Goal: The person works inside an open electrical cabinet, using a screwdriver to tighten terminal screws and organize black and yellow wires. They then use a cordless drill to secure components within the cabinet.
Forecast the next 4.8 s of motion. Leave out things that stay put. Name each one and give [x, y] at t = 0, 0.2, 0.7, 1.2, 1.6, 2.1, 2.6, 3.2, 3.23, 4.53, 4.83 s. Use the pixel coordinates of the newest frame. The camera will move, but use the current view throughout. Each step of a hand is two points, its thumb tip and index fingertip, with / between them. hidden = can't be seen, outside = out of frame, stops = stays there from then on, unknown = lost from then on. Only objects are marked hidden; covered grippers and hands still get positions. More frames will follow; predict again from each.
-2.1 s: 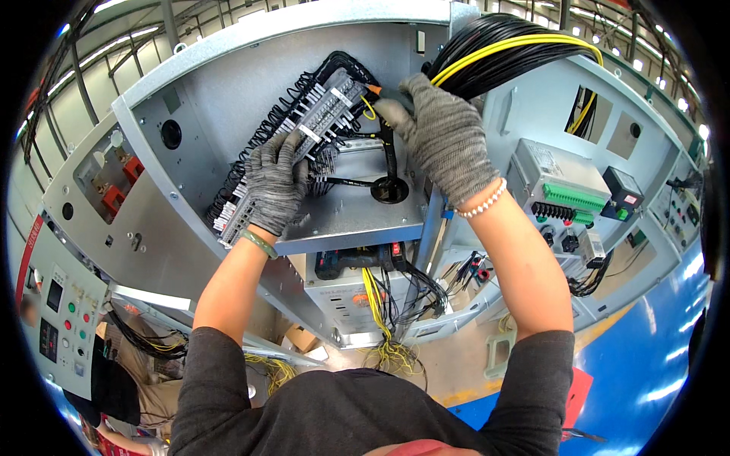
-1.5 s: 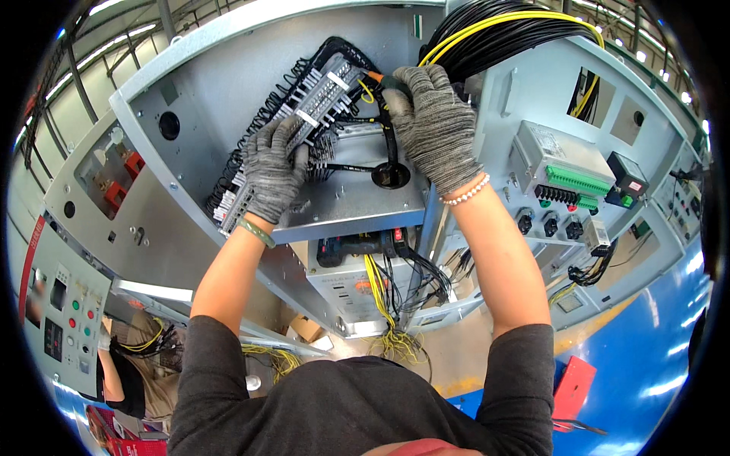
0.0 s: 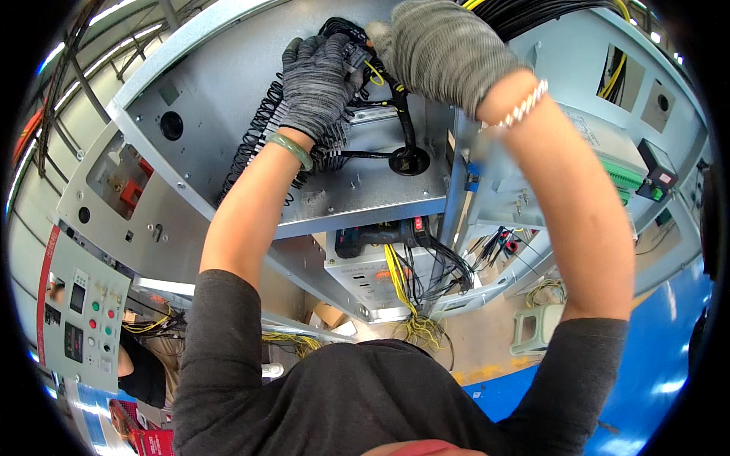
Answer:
green and orange screwdriver: [370, 42] [381, 45] [368, 36] [378, 34] [380, 33] [382, 32] [383, 31] [379, 48] [381, 50] [383, 51] [374, 63]
right hand: [378, 48]/[404, 54] [419, 69]/[423, 64] [379, 14]/outside [400, 17]/[416, 8] [378, 17]/[389, 4] [409, 48]/[405, 40] [412, 39]/[422, 25] [392, 42]/[405, 60] [394, 45]/[410, 65] [396, 68]/[404, 46] [403, 79]/[402, 61]

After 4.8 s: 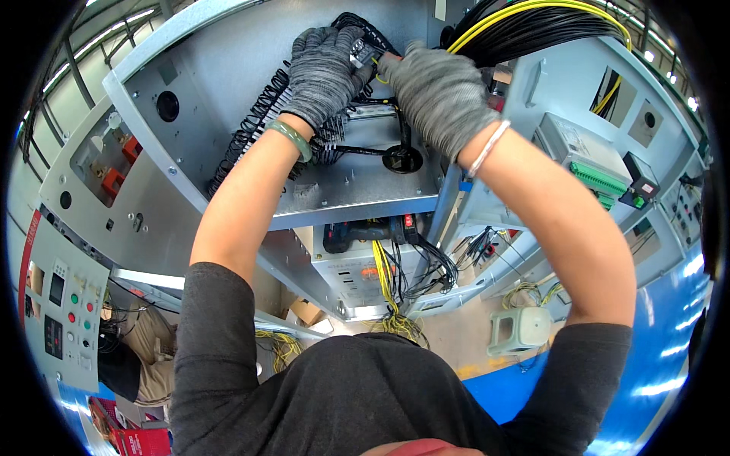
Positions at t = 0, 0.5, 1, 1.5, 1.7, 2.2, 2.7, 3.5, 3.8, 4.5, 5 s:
green and orange screwdriver: [379, 63] [395, 57] [393, 62] [400, 60] [399, 60] [406, 63] [407, 62] [406, 64] [410, 71] [407, 65] [405, 68]
grey terminal block strip with wires: [292, 111] [292, 111] [294, 110] [296, 103] [297, 104] [301, 100] [303, 101] [304, 101] [305, 103] stops
left hand: [368, 65]/[356, 30] [370, 56]/[364, 41] [364, 60]/[346, 29] [363, 66]/[346, 31] [361, 65]/[347, 30] [360, 66]/[344, 34] [358, 67]/[345, 32] [360, 66]/[346, 31] [359, 66]/[342, 33] [358, 68]/[343, 35] [359, 72]/[344, 40]
right hand: [407, 80]/[405, 63] [417, 77]/[430, 57] [409, 92]/[413, 72] [414, 93]/[419, 69] [411, 95]/[413, 69] [415, 97]/[420, 74] [409, 94]/[414, 71] [414, 101]/[419, 81] [419, 103]/[422, 87] [418, 103]/[417, 78] [415, 101]/[421, 83]

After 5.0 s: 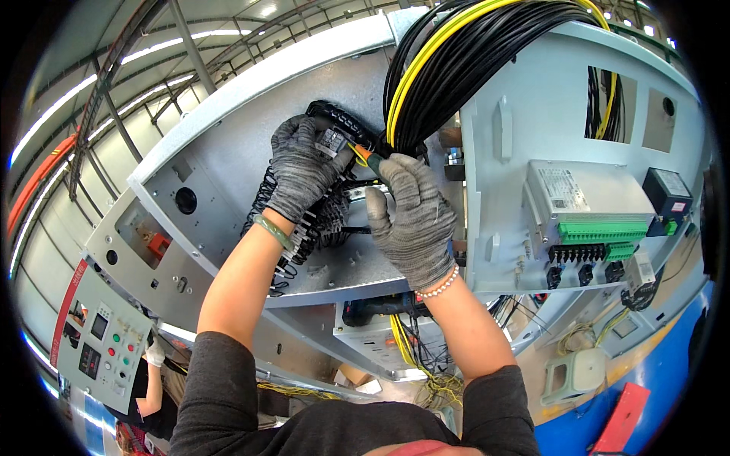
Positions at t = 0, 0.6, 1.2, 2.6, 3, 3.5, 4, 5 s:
green and orange screwdriver: [364, 154] [362, 148] [365, 152] [367, 154] [365, 153] [361, 151] [353, 142] [361, 146]
right hand: [381, 186]/[383, 167] [377, 180]/[373, 151] [384, 190]/[382, 165] [380, 181]/[385, 161] [380, 191]/[375, 171] [374, 181]/[370, 158] [365, 172]/[363, 149] [378, 187]/[374, 168]

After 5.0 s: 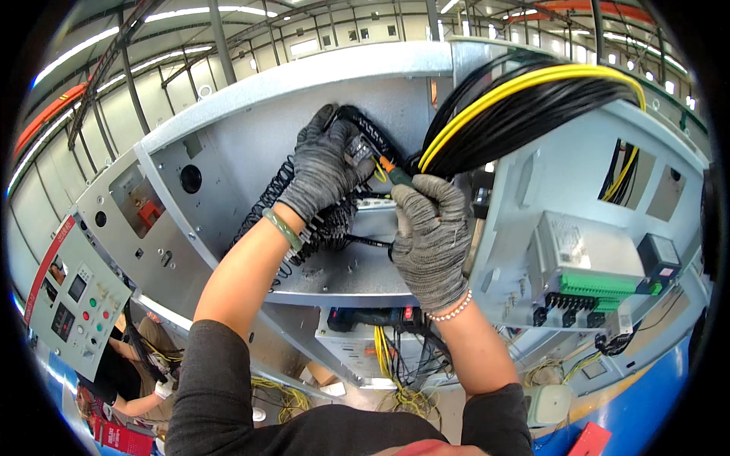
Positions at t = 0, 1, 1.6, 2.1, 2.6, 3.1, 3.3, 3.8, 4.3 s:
green and orange screwdriver: [389, 166] [381, 171] [391, 185] [379, 174] [394, 183] [391, 176] [383, 177] [390, 182] [402, 187]
right hand: [397, 210]/[398, 191] [401, 207]/[396, 188] [399, 219]/[406, 194] [390, 215]/[383, 195] [404, 216]/[411, 194] [397, 208]/[398, 188] [379, 220]/[370, 202] [388, 226]/[387, 203] [409, 221]/[415, 204]

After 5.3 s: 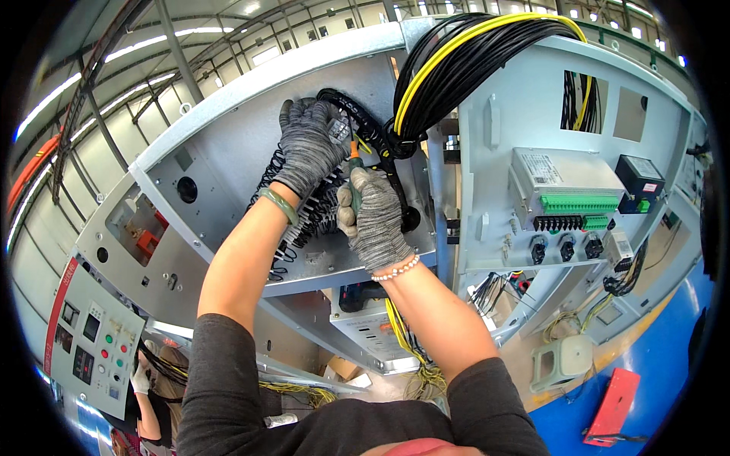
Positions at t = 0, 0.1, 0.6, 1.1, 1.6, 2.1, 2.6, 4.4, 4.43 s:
green and orange screwdriver: [355, 153] [361, 153] [386, 155] [379, 153] [371, 146] [376, 138] [377, 140] [379, 170] [373, 174]
right hand: [355, 165]/[348, 168] [362, 164]/[353, 168] [392, 178]/[394, 173] [386, 176]/[395, 167] [382, 167]/[389, 144] [387, 165]/[389, 148] [383, 169]/[386, 148] [385, 202]/[395, 179] [381, 203]/[391, 183]

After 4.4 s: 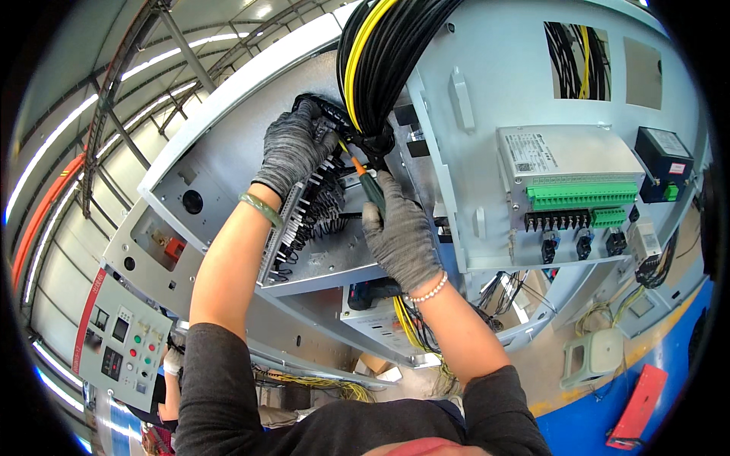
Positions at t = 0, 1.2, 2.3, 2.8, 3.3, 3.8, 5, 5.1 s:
green and orange screwdriver: [360, 170] [364, 163] [377, 178] [374, 170] [372, 173] [375, 173] [367, 166] [375, 172]
left hand: [332, 136]/[317, 112] [337, 128]/[320, 114] [337, 130]/[324, 112] [335, 134]/[323, 112] [337, 132]/[317, 110] [339, 135]/[318, 114] [325, 119]/[316, 111] [324, 116]/[314, 110]
right hand: [369, 200]/[382, 177] [372, 195]/[380, 170] [385, 207]/[391, 193] [382, 199]/[387, 185] [381, 201]/[387, 184] [383, 202]/[388, 184] [374, 195]/[383, 176] [381, 204]/[390, 184]

